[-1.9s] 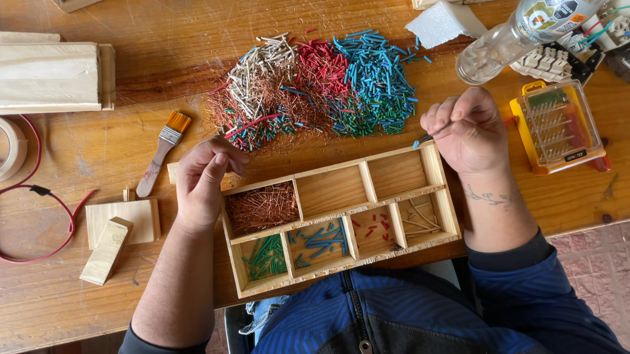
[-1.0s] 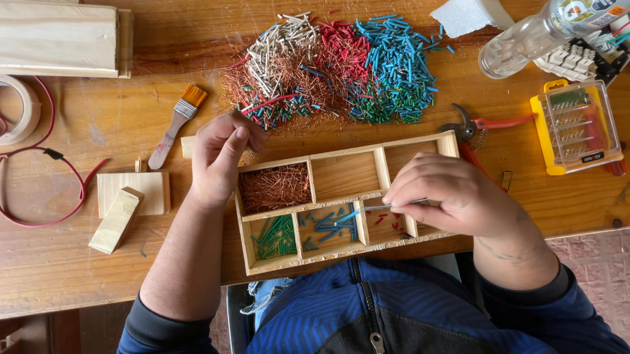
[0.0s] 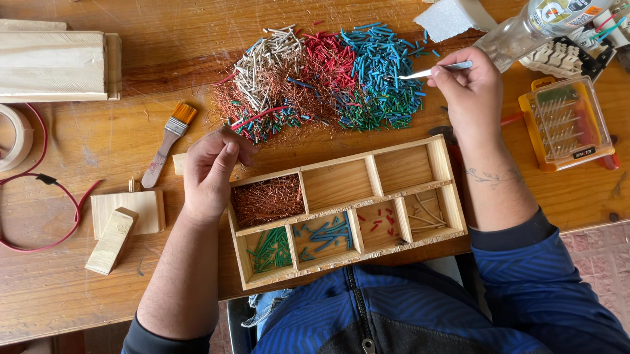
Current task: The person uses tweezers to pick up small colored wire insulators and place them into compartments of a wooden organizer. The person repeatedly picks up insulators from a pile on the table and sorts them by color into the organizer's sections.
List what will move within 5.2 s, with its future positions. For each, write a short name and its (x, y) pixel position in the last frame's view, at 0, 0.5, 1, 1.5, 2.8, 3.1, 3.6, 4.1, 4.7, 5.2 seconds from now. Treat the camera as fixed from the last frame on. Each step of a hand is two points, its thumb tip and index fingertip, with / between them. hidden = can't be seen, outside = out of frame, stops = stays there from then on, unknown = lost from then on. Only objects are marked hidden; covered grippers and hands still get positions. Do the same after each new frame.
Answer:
metal tweezers: (436, 71) (434, 74) (441, 74) (419, 141) (445, 84) (437, 87) (458, 96) (372, 170) (312, 182) (317, 186)
short blue wire insulator: hidden hidden (406, 74) (377, 140) hidden hidden hidden hidden hidden hidden
short blue wire insulator: hidden hidden hidden hidden hidden hidden (420, 96) (324, 181) (264, 196) (263, 196)
left hand: (234, 144)/(253, 154) (234, 144)/(254, 154) (234, 144)/(253, 154) (234, 142)/(253, 154) (233, 143)/(253, 153) (234, 142)/(253, 153) (235, 144)/(253, 154) (268, 188)/(271, 168) (264, 201)/(264, 198) (265, 195)/(262, 194)
right hand: (433, 69)/(442, 66) (430, 73)/(440, 70) (434, 74)/(446, 72) (421, 148)/(434, 145) (440, 84)/(449, 82) (434, 88)/(443, 89) (453, 96)/(463, 92) (381, 170)/(386, 164) (318, 185)/(322, 176) (317, 189)/(323, 183)

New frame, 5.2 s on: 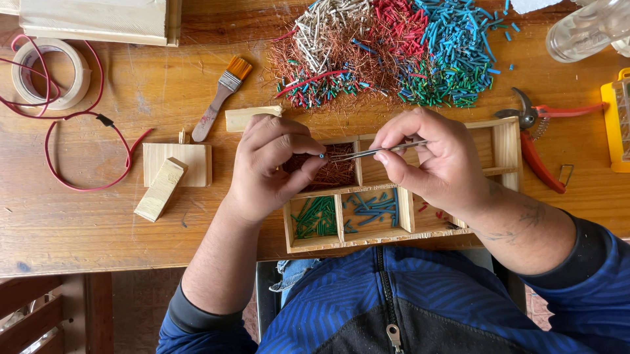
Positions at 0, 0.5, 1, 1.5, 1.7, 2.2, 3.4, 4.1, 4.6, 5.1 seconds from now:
metal tweezers: (380, 150) (376, 162) (428, 192) (535, 68) (509, 54) (490, 54) (511, 33) (478, 51) (493, 64) (356, 168)
short blue wire insulator: (322, 155) (332, 167) hidden hidden hidden hidden hidden hidden hidden hidden
left hand: (324, 155)/(321, 153) (338, 169)/(326, 164) (323, 155)/(321, 159) (315, 147)/(318, 154) (312, 145)/(318, 154) (311, 143)/(316, 152) (309, 142)/(314, 153) (309, 142)/(315, 153) (307, 143)/(314, 154) (287, 138)/(306, 148)
right hand: (379, 154)/(388, 148) (373, 163)/(381, 162) (426, 197)/(433, 195) (522, 69)/(528, 62) (507, 54)/(511, 51) (485, 52)/(484, 51) (512, 33)/(502, 34) (474, 50)/(471, 50) (493, 60)/(493, 60) (357, 168)/(341, 159)

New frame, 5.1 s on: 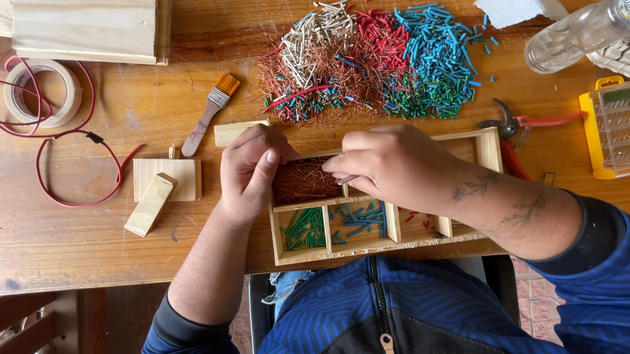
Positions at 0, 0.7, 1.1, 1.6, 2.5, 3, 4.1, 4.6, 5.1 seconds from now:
metal tweezers: (345, 179) (481, 81) (478, 77) (474, 79) (497, 117) (438, 187) (502, 42) (501, 117) (456, 181)
short blue wire insulator: hidden hidden hidden hidden hidden hidden (458, 52) (455, 147) (407, 210)
left hand: (274, 151)/(295, 160) (286, 147)/(299, 162) (285, 146)/(298, 161) (286, 145)/(301, 160) (287, 144)/(300, 159) (285, 147)/(299, 162) (264, 135)/(284, 149) (256, 140)/(278, 149) (261, 136)/(281, 148)
right hand: (346, 178)/(329, 170) (477, 79)/(462, 81) (468, 82)/(468, 77) (467, 75)/(470, 76) (486, 122)/(497, 117) (428, 198)/(425, 188) (495, 41)/(507, 38) (497, 123)/(506, 116) (456, 189)/(458, 183)

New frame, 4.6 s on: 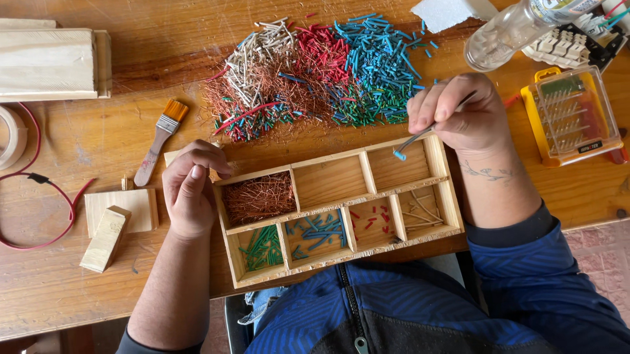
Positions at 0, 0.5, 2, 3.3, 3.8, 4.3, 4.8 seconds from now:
metal tweezers: (437, 122) (390, 192) hidden (277, 192) (290, 185) (471, 48) (436, 64)
short blue wire insulator: (400, 154) (347, 225) hidden hidden hidden hidden hidden
left hand: (198, 168)/(227, 173) (200, 164)/(229, 172) (205, 170)/(236, 176) (202, 173)/(233, 178) (209, 169)/(234, 178) stops
right hand: (434, 128)/(442, 120) (391, 200)/(392, 194) (356, 183)/(365, 191) (280, 199)/(276, 196) (299, 182)/(279, 179) (462, 50)/(450, 49) (436, 63)/(431, 55)

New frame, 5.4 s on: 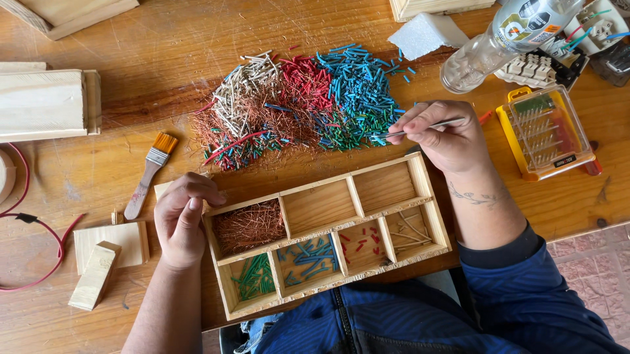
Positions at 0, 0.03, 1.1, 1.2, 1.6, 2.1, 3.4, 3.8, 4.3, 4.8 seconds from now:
metal tweezers: (423, 128) (421, 127) (441, 110) (443, 97) (424, 54) (410, 66) (354, 249) (442, 95) (417, 76) (406, 94)
right hand: (408, 136)/(406, 133) (407, 134)/(405, 131) (431, 114)/(438, 109) (440, 100)/(440, 96) (421, 50)/(430, 51) (407, 63)/(413, 65) (356, 258)/(353, 251) (454, 90)/(462, 86) (418, 74)/(425, 76) (407, 98)/(416, 98)

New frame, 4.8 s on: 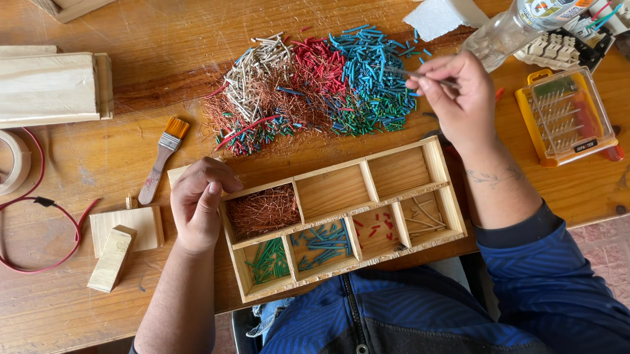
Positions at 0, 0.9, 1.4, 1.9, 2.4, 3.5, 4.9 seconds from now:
metal tweezers: (421, 77) (379, 220) (404, 37) (383, 27) (397, 97) (353, 216) (424, 153)
blue wire insulator: (382, 70) (336, 240) hidden hidden hidden hidden hidden
long blue wire insulator: hidden hidden hidden hidden (380, 109) (337, 202) hidden
right hand: (422, 81)/(432, 81) (383, 227)/(389, 219) (413, 37)/(407, 32) (385, 23)/(378, 23) (395, 90)/(395, 93) (370, 233)/(356, 229) (405, 148)/(405, 150)

